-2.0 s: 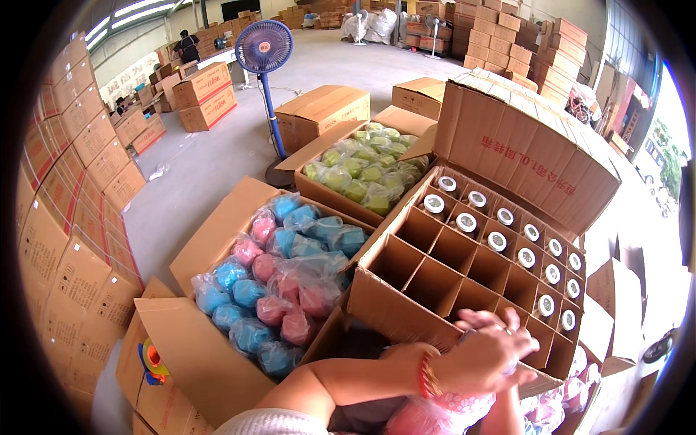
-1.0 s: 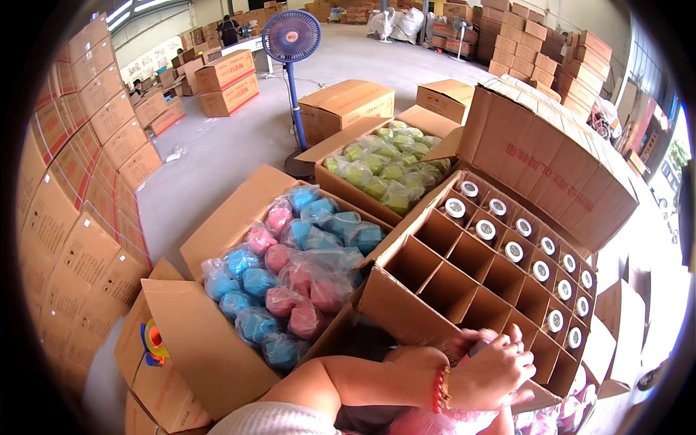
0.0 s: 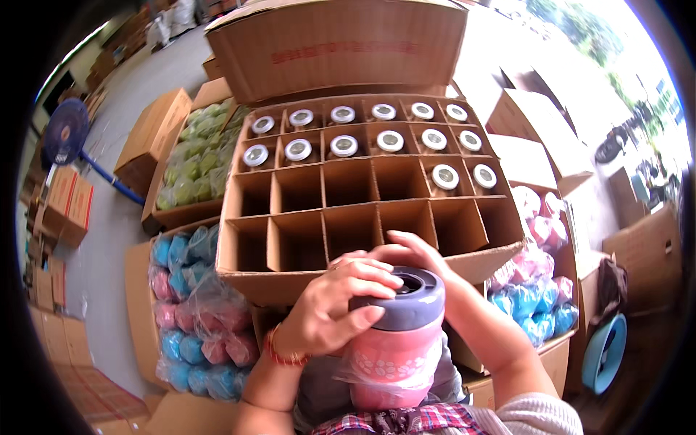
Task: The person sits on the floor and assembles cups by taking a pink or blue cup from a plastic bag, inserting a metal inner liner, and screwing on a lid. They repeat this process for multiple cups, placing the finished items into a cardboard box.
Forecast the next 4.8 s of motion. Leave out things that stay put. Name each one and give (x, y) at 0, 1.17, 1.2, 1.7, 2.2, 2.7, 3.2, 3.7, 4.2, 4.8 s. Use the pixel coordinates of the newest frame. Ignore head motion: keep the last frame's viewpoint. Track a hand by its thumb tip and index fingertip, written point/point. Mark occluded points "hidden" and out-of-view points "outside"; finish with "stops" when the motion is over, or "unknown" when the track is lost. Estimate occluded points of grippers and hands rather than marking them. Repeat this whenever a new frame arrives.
pink cup in clear plastic bag: (394, 357) (439, 345) (439, 344) (437, 404) outside outside (337, 336) (584, 349) (572, 262) (563, 255)
purple-gray screw lid: (400, 296) (407, 307) (402, 307) (411, 339) (443, 381) (394, 350) (270, 277) (485, 263) hidden hidden
left hand: (387, 318)/(394, 293) (418, 338)/(410, 309) (424, 333)/(414, 304) (388, 382)/(393, 332) (438, 403)/(424, 386) (300, 350)/(362, 340) (259, 304)/(268, 280) (464, 243)/(472, 246) (414, 269)/(415, 273) (372, 292)/(376, 296)
right hand: (395, 235)/(363, 257) (393, 267)/(366, 283) (390, 265)/(362, 281) (431, 340)/(408, 315) (445, 368)/(462, 347) (393, 391)/(383, 385) (420, 358)/(413, 331) (542, 334)/(547, 311) (541, 269)/(542, 269) (537, 265)/(538, 269)

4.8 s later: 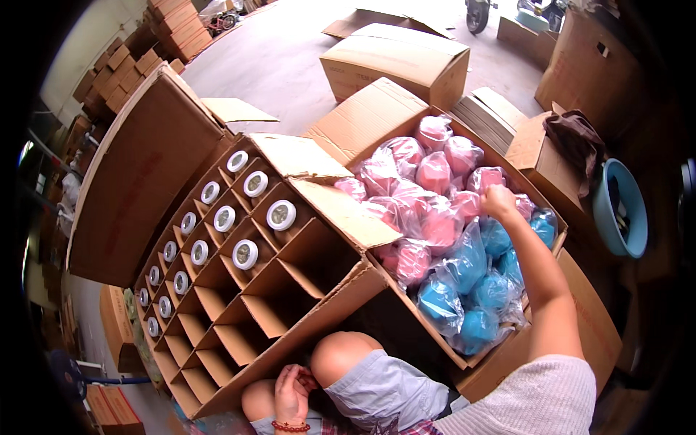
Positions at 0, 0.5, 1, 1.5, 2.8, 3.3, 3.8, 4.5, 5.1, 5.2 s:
pink cup in clear plastic bag: (488, 182) (474, 199) stops
pink cup in clear plastic bag: hidden hidden (481, 200) (508, 188) outside (290, 434) (301, 420) (285, 415) (312, 432) (315, 433)
purple-gray screw lid: hidden hidden hidden (428, 168) (231, 433) (213, 406) (237, 399) (234, 408) (237, 401) (222, 406)
left hand: (291, 367)/(297, 367) (314, 371)/(319, 369) (320, 379)/(324, 375) (301, 375)/(303, 371) outside/(208, 408) (238, 433)/(194, 394) (230, 410)/(211, 383) (226, 414)/(209, 379) outside/(204, 386) outside
right hand: (479, 198)/(486, 199) (452, 201)/(454, 193) (467, 190)/(470, 182) (544, 172)/(537, 156) (204, 397)/(242, 419) (201, 355)/(199, 374) (214, 363)/(229, 375) (204, 371)/(225, 392) (218, 338)/(211, 354) (205, 361)/(206, 384)

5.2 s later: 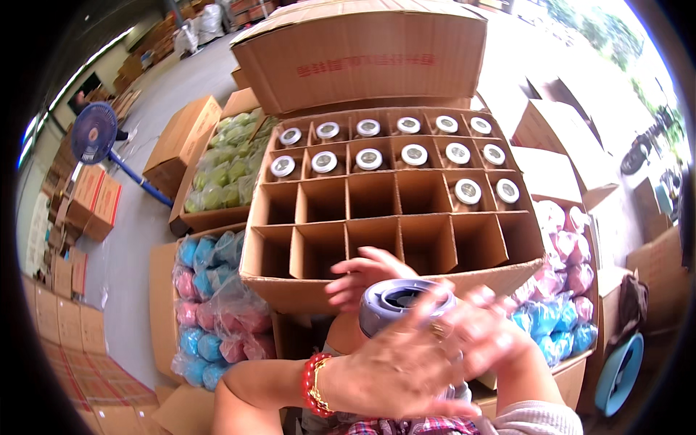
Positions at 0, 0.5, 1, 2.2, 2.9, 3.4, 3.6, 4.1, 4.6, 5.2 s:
pink cup in clear plastic bag: (411, 375) (418, 376) (407, 367) (389, 374) (389, 374) (389, 374) (389, 374) (389, 374) (389, 374) (381, 375)
purple-gray screw lid: (400, 304) (414, 304) (414, 296) (352, 189) (321, 196) (322, 215) (310, 214) (334, 226) (384, 305) (385, 307)
silver inner liner with white rim: (468, 192) (468, 192) (468, 192) (436, 180) (399, 224) (396, 268) (376, 313) (373, 346) (373, 346) hidden
left hand: (471, 413)/(500, 337) (460, 425)/(496, 347) (403, 345)/(392, 251) (374, 204)/(401, 198) (359, 189)/(406, 184) (353, 222)/(376, 211) (318, 238)/(333, 217) (319, 255)/(311, 221) (344, 306)/(368, 277) (353, 314)/(370, 288)
right hand: (365, 249)/(333, 271) (381, 255)/(352, 269) (431, 223)/(382, 238) (440, 207)/(446, 184) (445, 153)/(444, 120) (420, 222)/(399, 193) (413, 304)/(385, 281) (391, 288)/(401, 275) (422, 326)/(400, 291) (428, 330)/(406, 295)

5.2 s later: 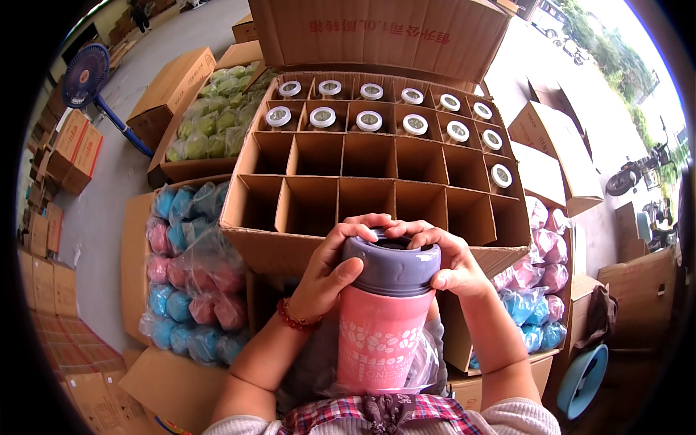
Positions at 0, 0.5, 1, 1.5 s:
pink cup in clear plastic bag: (380, 337) (372, 345) (365, 345) (376, 342)
purple-gray screw lid: (390, 262) (379, 272) (381, 275) (408, 276)
left hand: (360, 264)/(376, 240) (338, 260)/(363, 248) (366, 271)/(385, 263) (398, 283)/(406, 264)
right hand: (432, 292)/(411, 253) (393, 305)/(397, 260) (402, 278)/(401, 253) (435, 230)/(402, 239)

